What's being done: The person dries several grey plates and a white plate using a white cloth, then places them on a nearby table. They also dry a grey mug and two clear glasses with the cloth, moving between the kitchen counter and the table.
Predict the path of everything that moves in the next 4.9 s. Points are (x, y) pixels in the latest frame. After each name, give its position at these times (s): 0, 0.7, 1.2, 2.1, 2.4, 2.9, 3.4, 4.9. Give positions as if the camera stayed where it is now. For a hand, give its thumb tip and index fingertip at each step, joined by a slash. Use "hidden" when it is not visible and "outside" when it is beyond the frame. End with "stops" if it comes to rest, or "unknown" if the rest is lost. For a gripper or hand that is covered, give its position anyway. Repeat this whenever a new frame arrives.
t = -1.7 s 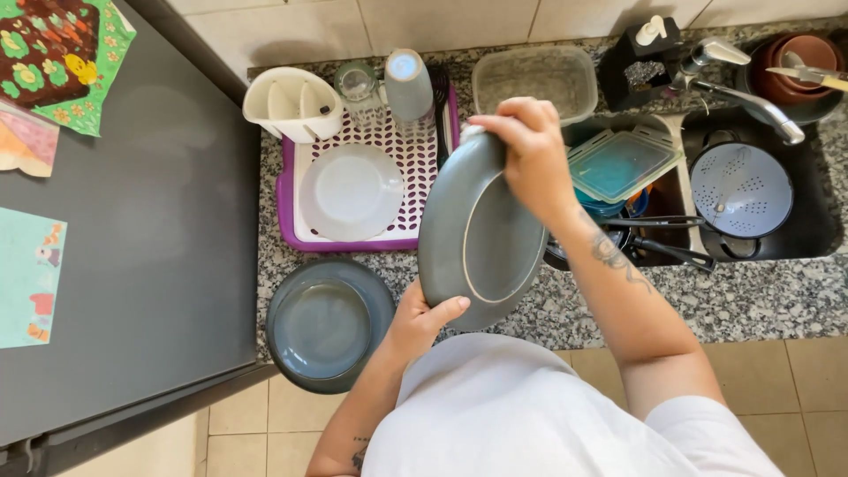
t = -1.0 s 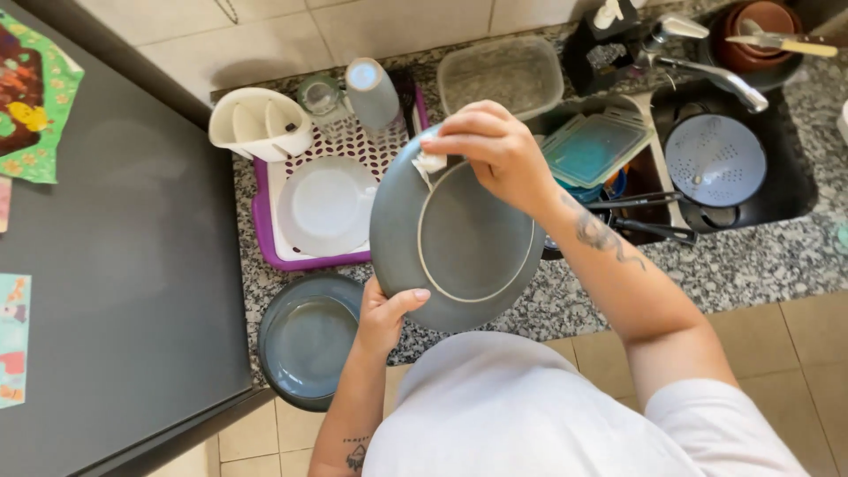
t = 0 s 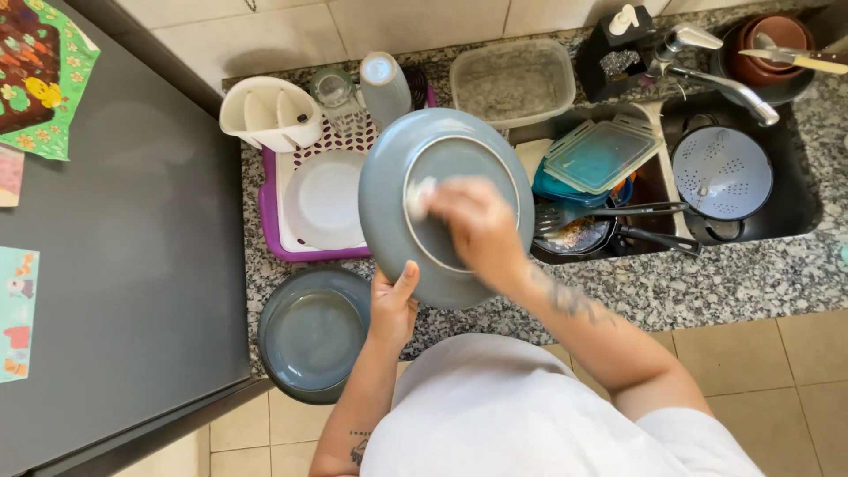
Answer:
large grey plate: (447, 207) (439, 205) (443, 204) (453, 176) (591, 101) (468, 206) (485, 222) (485, 215)
small white cloth: (420, 197) (431, 242) (420, 238) hidden hidden (568, 167) (518, 156) (419, 241)
left hand: (410, 259)/(415, 245) (397, 254)/(406, 239) (409, 260)/(414, 247) (427, 232)/(418, 200) (402, 186)/(305, 91) (381, 224)/(390, 217) (402, 236)/(412, 234) (395, 244)/(400, 224)
right hand: (451, 202)/(427, 205) (458, 248)/(438, 250) (428, 250)/(422, 245) (482, 319)/(453, 260) (668, 199)/(706, 153) (569, 166)/(584, 141) (527, 156)/(521, 152) (438, 264)/(411, 262)

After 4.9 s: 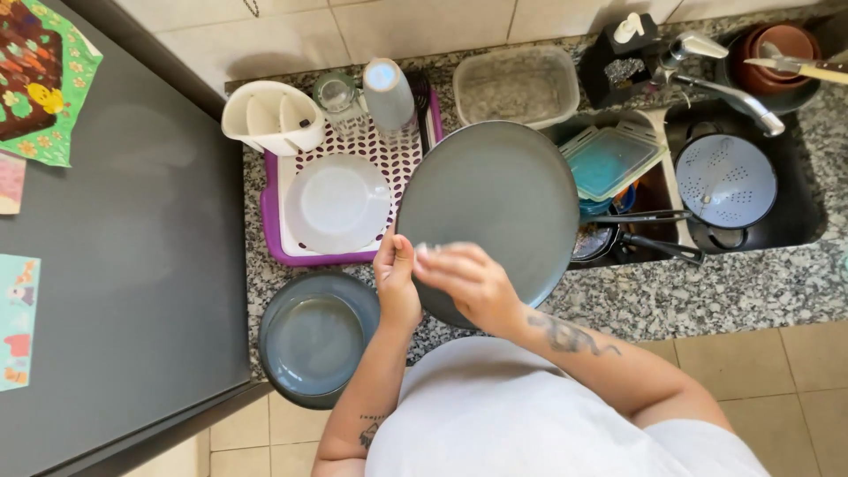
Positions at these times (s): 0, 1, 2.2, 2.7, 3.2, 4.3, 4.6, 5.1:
large grey plate: (488, 223) (466, 202) (393, 289) (497, 301) (464, 336) outside outside outside
small white cloth: (423, 252) (517, 202) (490, 263) stops
large grey plate: (323, 339) (323, 339) (323, 339) (323, 339) (323, 341) (656, 465) outside outside
small grey plate: (315, 344) (315, 344) (315, 344) (315, 344) (319, 341) (657, 461) outside outside
left hand: (397, 251)/(402, 231) (376, 227)/(396, 238) (314, 339)/(331, 317) (262, 391)/(262, 391) (311, 406)/(308, 404) (574, 468)/(581, 444) outside outside
right hand: (442, 275)/(415, 273) (540, 209)/(520, 207) (479, 288)/(458, 265) (544, 304)/(547, 302) (506, 341)/(509, 337) outside outside outside

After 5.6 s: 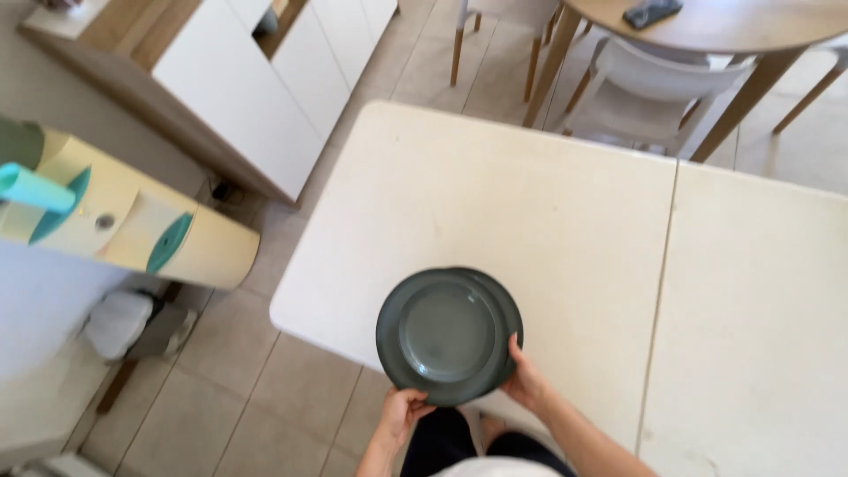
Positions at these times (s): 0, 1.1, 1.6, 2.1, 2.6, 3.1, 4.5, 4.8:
large grey plate: (443, 337) (427, 246) (437, 255) stops
small grey plate: (445, 330) (443, 231) (450, 235) stops
left hand: (423, 395)/(421, 387) (399, 272)/(389, 293) (489, 382)/(470, 388) outside outside unknown
right hand: (514, 335)/(485, 341) (474, 278)/(467, 300) outside outside outside unknown

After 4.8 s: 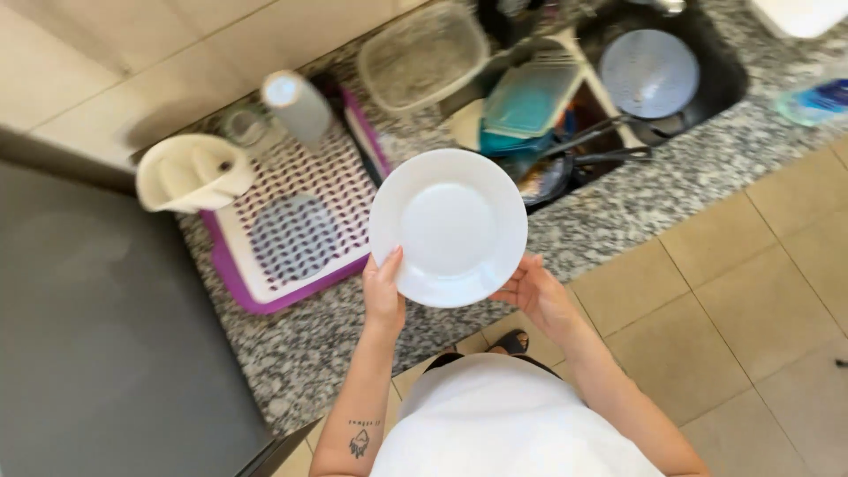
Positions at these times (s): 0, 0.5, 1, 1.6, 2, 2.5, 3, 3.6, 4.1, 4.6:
white plate: (448, 228) (698, 294) outside outside outside outside outside outside hidden hidden
left hand: (403, 238)/(399, 225) (689, 276)/(670, 256) outside outside outside outside outside outside unknown
right hand: (539, 248)/(494, 251) (776, 356)/(760, 325) outside outside outside outside outside outside outside outside/(847, 377)

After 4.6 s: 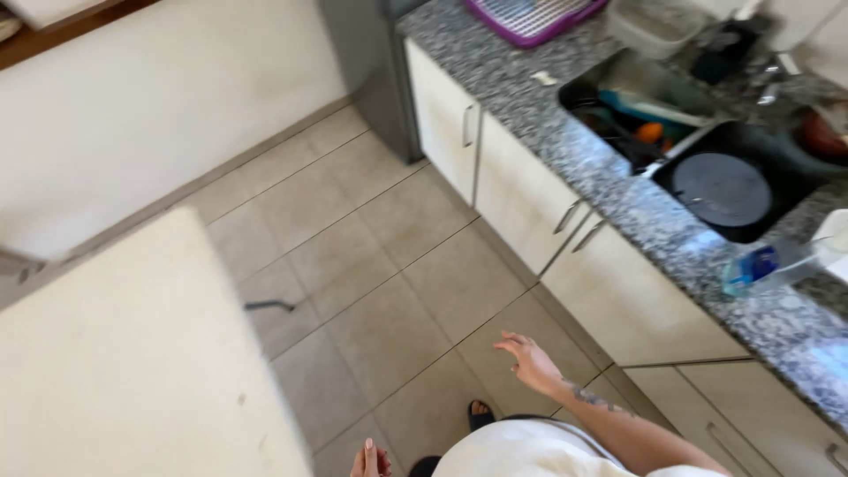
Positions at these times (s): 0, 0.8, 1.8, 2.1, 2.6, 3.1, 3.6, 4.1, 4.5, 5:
blue-grey mug: hidden hidden outside outside outside outside outside (495, 20) (498, 27) (498, 27)
clear drinking glass: hidden hidden hidden hidden outside outside outside (465, 1) (467, 14) (466, 13)
left hand: (367, 442)/(386, 454) (403, 161)/(406, 169) outside/(481, 2) outside outside outside outside outside (464, 5)/outside outside
right hand: (517, 369)/(495, 347) (491, 122)/(491, 118) outside outside outside (495, 9)/(515, 11) outside (491, 13)/(499, 15) (530, 16)/(534, 14) outside

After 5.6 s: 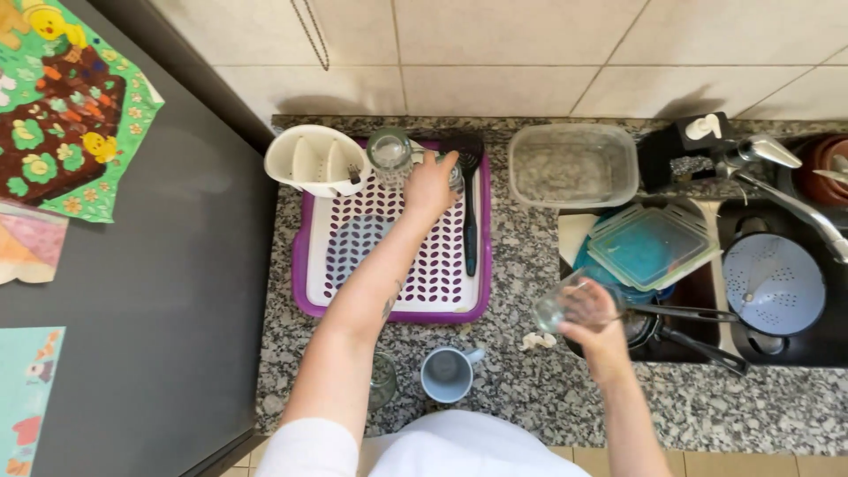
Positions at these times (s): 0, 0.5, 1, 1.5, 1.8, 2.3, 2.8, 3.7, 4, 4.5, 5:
clear drinking glass: (572, 305) (535, 299) (524, 296) (524, 296) (524, 296) (524, 296) (524, 296) hidden hidden hidden hidden
clear drinking glass: (448, 179) (314, 290) (279, 375) (291, 351) (293, 352) (293, 352) hidden hidden hidden hidden hidden
clear glass mug with handle: (390, 156) (390, 156) (390, 156) (401, 157) (574, 165) (576, 424) (537, 390) hidden hidden hidden hidden
left hand: (455, 196)/(454, 156) (317, 310)/(298, 304) (316, 383)/(280, 359) (322, 359)/(279, 338) (314, 385)/(255, 350) (399, 422)/(398, 404) (479, 465)/(475, 449) outside outside outside outside
right hand: (553, 328)/(583, 277) (506, 324)/(540, 281) (434, 222)/(453, 179) (380, 185)/(392, 133) (584, 208)/(576, 193) (549, 449)/(596, 413) (535, 424)/(565, 384) outside outside outside outside

